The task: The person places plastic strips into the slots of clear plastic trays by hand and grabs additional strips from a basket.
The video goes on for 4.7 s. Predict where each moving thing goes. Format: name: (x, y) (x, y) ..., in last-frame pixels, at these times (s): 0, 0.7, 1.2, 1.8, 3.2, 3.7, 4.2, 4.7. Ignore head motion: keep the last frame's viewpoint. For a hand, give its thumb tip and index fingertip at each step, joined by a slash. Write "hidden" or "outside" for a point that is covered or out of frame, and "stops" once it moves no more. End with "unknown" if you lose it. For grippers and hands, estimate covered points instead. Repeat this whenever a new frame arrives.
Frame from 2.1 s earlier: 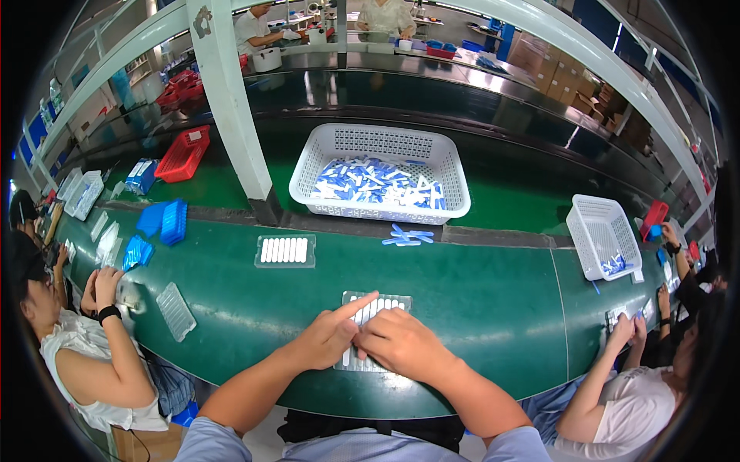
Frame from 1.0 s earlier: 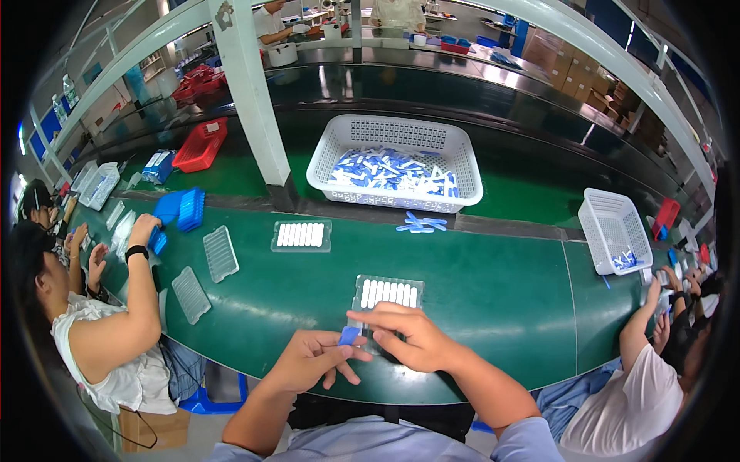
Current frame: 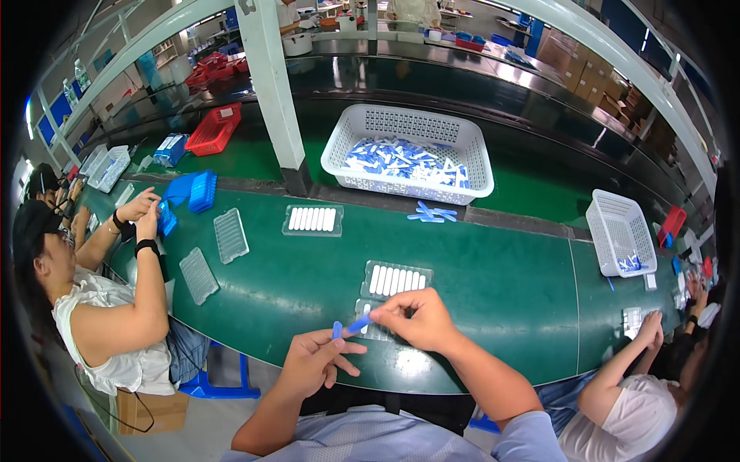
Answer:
small bunch of blue plastic strips: (338, 331) (342, 337) (335, 327) (328, 339) (331, 348) (336, 349) hidden hidden
blue and white plastic strip: (360, 323) (361, 339) (386, 312) (379, 319) (373, 320) stops
blue and white plastic strip: hidden hidden hidden hidden hidden hidden (378, 358) (416, 318)
left hand: (341, 339)/(355, 332) (348, 343)/(363, 343) (337, 334)/(351, 330) (328, 346)/(344, 341) (336, 359)/(350, 351) (337, 353)/(356, 355) (377, 369)/(389, 375) (380, 354)/(384, 326)
right hand: (377, 312)/(375, 315) (369, 328)/(374, 332) (399, 298)/(402, 308) (382, 339)/(387, 334) (393, 339)/(392, 331) (406, 322)/(409, 317) (385, 364)/(380, 349) (432, 311)/(428, 315)

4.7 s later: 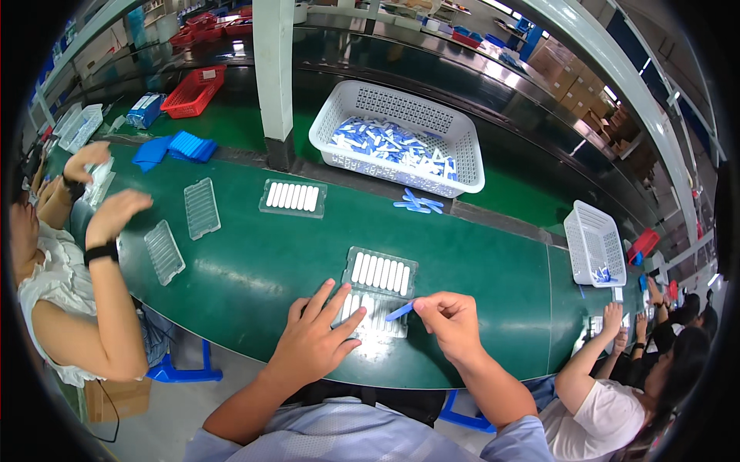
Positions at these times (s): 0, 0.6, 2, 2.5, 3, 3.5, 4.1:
blue and white plastic strip: (400, 311) (390, 316) (373, 316) stops
left hand: (358, 346)/(365, 316) (362, 346)/(363, 318) (382, 180)/(385, 125) (376, 138)/(385, 125) (356, 149)/(364, 132) (415, 162)/(428, 131) (362, 167)/(376, 156)
right hand: (418, 304)/(412, 307) (403, 310)/(399, 313) (434, 255)/(438, 256) (432, 254)/(436, 255) (429, 254)/(434, 257) stops

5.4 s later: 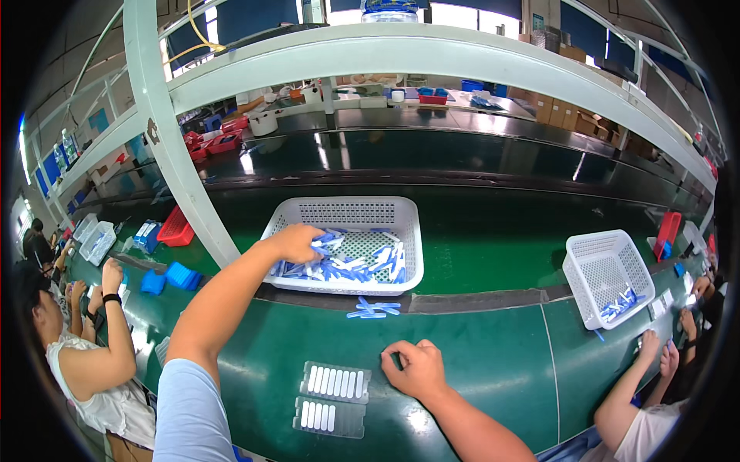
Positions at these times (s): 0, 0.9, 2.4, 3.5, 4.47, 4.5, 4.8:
handful of blue and white plastic strips: (325, 243) (323, 242) (315, 229) (338, 422) (331, 427) (330, 429) (336, 422)
left hand: (322, 258)/(326, 241) (318, 258)/(314, 240) (329, 242)/(320, 228) (357, 435)/(367, 422) (358, 400)/(357, 403) stops
right hand: (387, 356)/(392, 358) (388, 354)/(393, 357) (394, 350)/(400, 350) (341, 423)/(313, 401) (331, 436)/(331, 399) (328, 438)/(328, 401) (334, 432)/(331, 395)

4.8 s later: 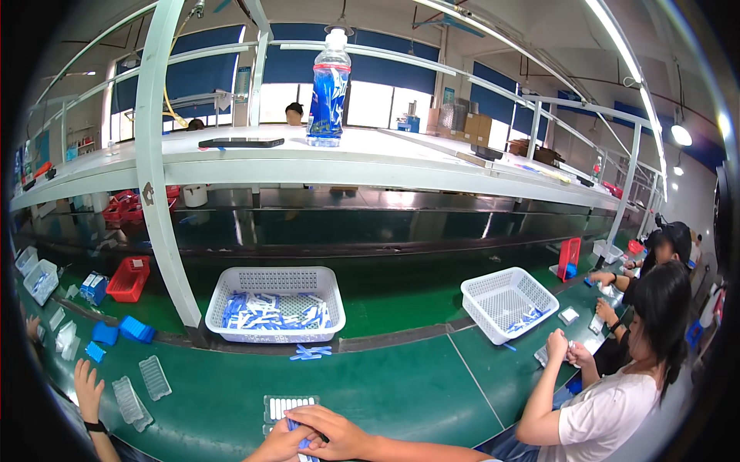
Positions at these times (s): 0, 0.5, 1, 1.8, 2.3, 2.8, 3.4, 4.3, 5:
handful of blue and white plastic strips: (302, 441) (300, 438) (294, 434) (308, 454) (311, 450) (309, 451) (308, 451) (290, 439) (289, 431)
left hand: (314, 424)/(314, 424) (313, 427)/(314, 426) (305, 425)/(311, 426) (316, 435)/(318, 431) (313, 431)/(316, 426) (322, 431)/(327, 428) (327, 432)/(330, 429) (305, 427)/(315, 427) (305, 427)/(309, 423)
right hand: (302, 450)/(294, 413) (301, 453)/(293, 417) (305, 459)/(292, 417) outside/(287, 434) outside/(290, 431) (310, 461)/(295, 428) (303, 454)/(287, 429) (305, 461)/(289, 419) (305, 435)/(295, 412)

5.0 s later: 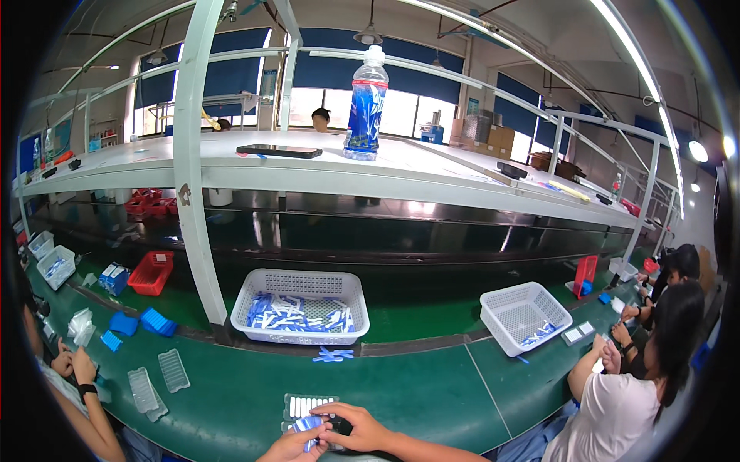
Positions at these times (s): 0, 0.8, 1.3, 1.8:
handful of blue and white plastic strips: (308, 429) (311, 432) (295, 437) (285, 442)
left hand: (322, 425)/(326, 422) (327, 436)/(330, 429) (308, 438)/(315, 436) (301, 445)/(307, 441)
right hand: (324, 433)/(316, 410) (335, 424)/(331, 423) (339, 416)/(338, 410) (354, 422)/(347, 413)

